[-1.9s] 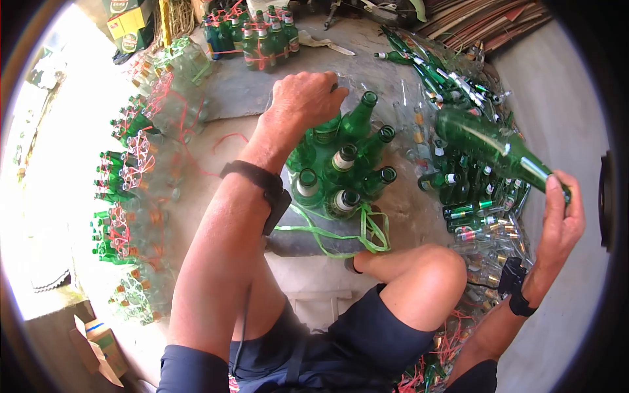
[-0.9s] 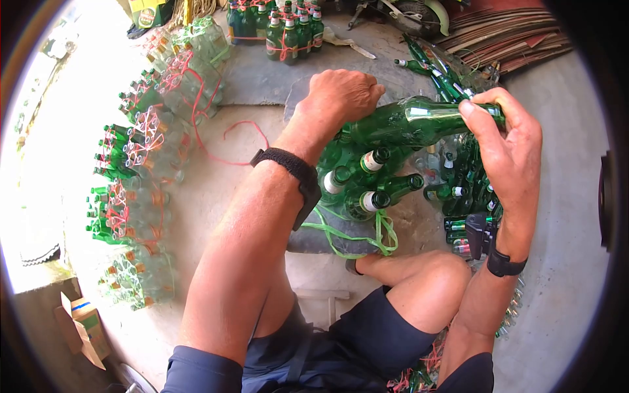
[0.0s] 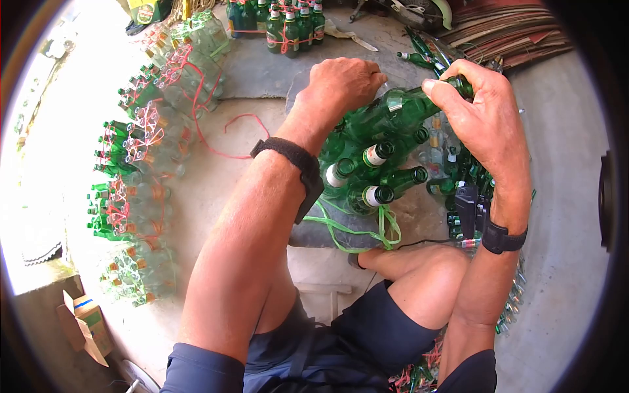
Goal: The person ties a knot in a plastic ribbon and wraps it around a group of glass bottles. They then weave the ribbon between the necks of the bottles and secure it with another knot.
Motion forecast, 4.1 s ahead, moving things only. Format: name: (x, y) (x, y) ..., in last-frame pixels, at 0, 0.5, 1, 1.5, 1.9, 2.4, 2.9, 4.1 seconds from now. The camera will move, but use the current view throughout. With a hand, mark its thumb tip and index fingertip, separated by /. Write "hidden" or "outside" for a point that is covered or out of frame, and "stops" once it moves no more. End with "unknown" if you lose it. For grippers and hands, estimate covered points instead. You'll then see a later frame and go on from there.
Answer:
green glass bottle without neck label: (400, 111) (393, 111) (363, 126) (361, 129) (356, 128) (355, 125) (358, 123) hidden
left hand: (381, 76)/(369, 77) (382, 73)/(370, 72) (381, 73)/(373, 72) (382, 72)/(370, 71) (381, 71)/(369, 71) (372, 79)/(369, 71) (360, 87)/(369, 79) (371, 61)/(361, 51)
right hand: (432, 85)/(449, 94) (417, 81)/(442, 91) (377, 110)/(389, 104) (372, 116)/(386, 109) (367, 121)/(382, 112) (362, 116)/(379, 107) (363, 109)/(377, 101) (426, 116)/(435, 122)

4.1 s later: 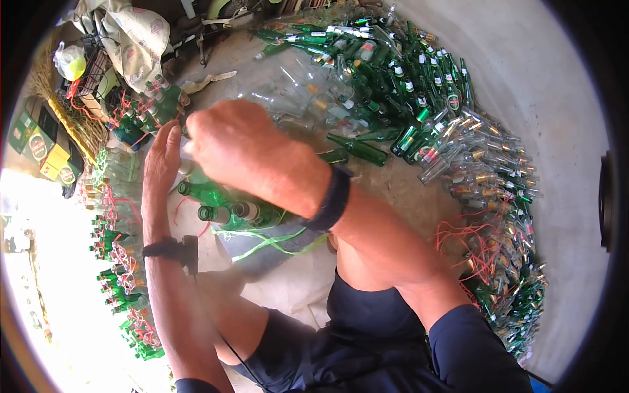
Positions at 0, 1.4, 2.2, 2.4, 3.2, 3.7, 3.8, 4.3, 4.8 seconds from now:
green plastic ribbon: (270, 241) (270, 241) (249, 240) (252, 239) (244, 253) (238, 251) stops
left hand: (174, 128)/(174, 120) (284, 265)/(288, 255) (285, 242)/(284, 234) (288, 242)/(287, 234) (289, 214)/(253, 192) (277, 187)/(247, 171) (273, 187)/(247, 169) (275, 183)/(252, 170) (275, 182)/(251, 168)
right hand: (191, 150)/(208, 141) (376, 182)/(369, 183) (294, 220)/(297, 227) (300, 209)/(305, 213) (289, 187)/(307, 181) (267, 180)/(279, 173) (262, 176)/(275, 170) (250, 168)/(261, 160) (247, 155)/(261, 148)

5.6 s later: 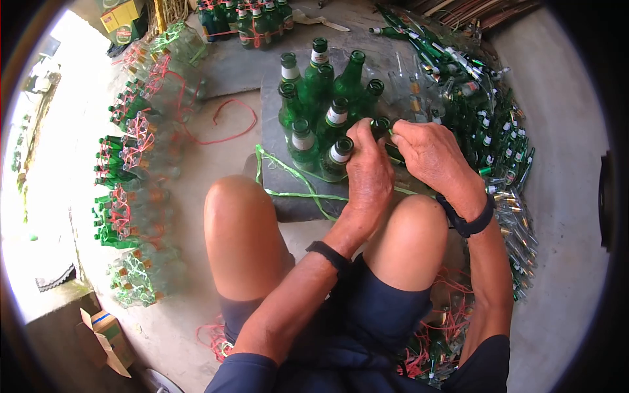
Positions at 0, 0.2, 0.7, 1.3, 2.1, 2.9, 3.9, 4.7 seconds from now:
green plastic ribbon: (312, 190) (307, 194) (300, 196) (302, 198) (368, 169) (367, 168) (353, 134) (296, 137)
left hand: (379, 141)/(371, 120) (379, 143)/(368, 119) (386, 168)/(361, 123) (380, 183)/(389, 160) (365, 173)/(369, 164) (355, 177)/(361, 169) (340, 174)/(350, 168) (307, 169)/(326, 168)
right hand: (402, 139)/(409, 140) (403, 151)/(407, 153) (401, 167)/(409, 169) (398, 183)/(411, 183) (463, 162)/(471, 166) (512, 135)/(517, 142) (448, 39)/(458, 55) (305, 34)/(322, 35)

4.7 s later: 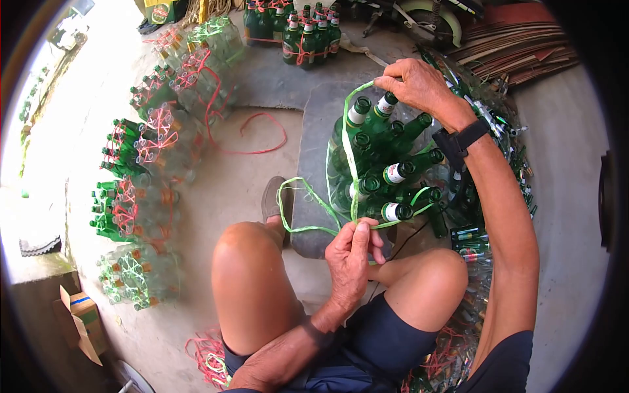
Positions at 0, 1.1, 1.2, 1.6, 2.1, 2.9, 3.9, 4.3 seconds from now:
green plastic ribbon: (354, 187) (351, 193) (351, 193) (352, 189) (363, 201) (380, 212) stops
left hand: (363, 224)/(377, 224) (359, 208)/(372, 213) (359, 206)/(372, 211) (361, 201)/(374, 205) (379, 214)/(381, 204) (423, 230)/(414, 197) (421, 201)/(417, 183) (422, 202)/(419, 185)
right hand: (380, 80)/(394, 84) (410, 102)/(412, 110) (414, 106)/(414, 116) (427, 124)/(423, 130) (438, 139)/(433, 135) (450, 172)/(448, 168) (444, 185)/(447, 188) (442, 189)/(443, 189)

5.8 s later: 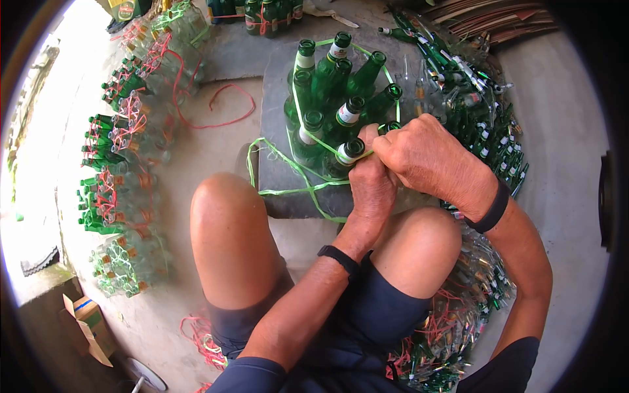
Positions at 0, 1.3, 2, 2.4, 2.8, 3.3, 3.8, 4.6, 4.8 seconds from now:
green plastic ribbon: (336, 155) (341, 157) (341, 157) (341, 157) (339, 154) (342, 156) (342, 159) (336, 156) (352, 167)
left hand: (391, 156)/(388, 150) (387, 149)/(379, 126) (388, 148)/(383, 128) (384, 150)/(378, 128) (382, 161)/(366, 130) (387, 193)/(376, 161) (277, 172)/(287, 143) (222, 138)/(226, 128) (221, 137)/(224, 127)
right hand: (392, 153)/(392, 148) (382, 116)/(391, 111) (409, 124)/(411, 122) (410, 143)/(415, 141) (407, 153)/(413, 150) (411, 164)/(418, 162) (402, 162)/(411, 160) (413, 165)/(418, 166) (419, 177)/(422, 183)

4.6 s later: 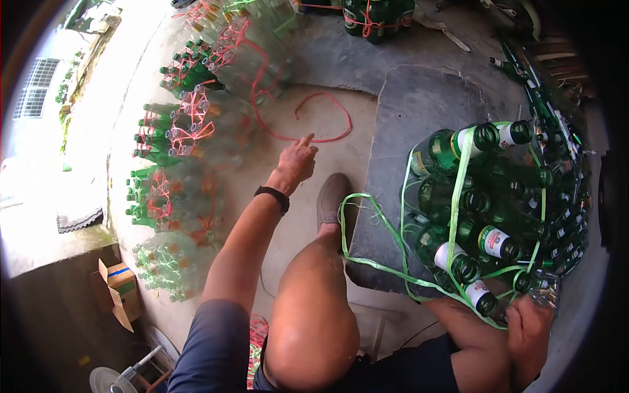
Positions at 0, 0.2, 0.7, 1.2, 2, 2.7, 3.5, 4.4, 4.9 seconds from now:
green plastic ribbon: (451, 260) (458, 266) (459, 272) (454, 263) (448, 272) (466, 299) (475, 311) (488, 311) (482, 303)
red plastic ribbon: (280, 138) (280, 138) (293, 135) (194, 27) (240, 35) stops
left hand: (309, 163)/(315, 151) (306, 158)/(311, 146) (314, 150)/(319, 147) (163, 98)/(146, 88) (177, 171)/(196, 150) (501, 334)/(499, 317) (508, 299)/(506, 307) (495, 305)/(488, 306) (484, 306)/(477, 308)
right hand: (517, 308)/(519, 313) (514, 315)/(513, 317) (514, 313)/(513, 317) (518, 311)/(517, 311) (514, 313)/(518, 317) (511, 313)/(516, 312) (505, 362)/(516, 355) (536, 342)/(537, 335) (517, 295)/(510, 288)

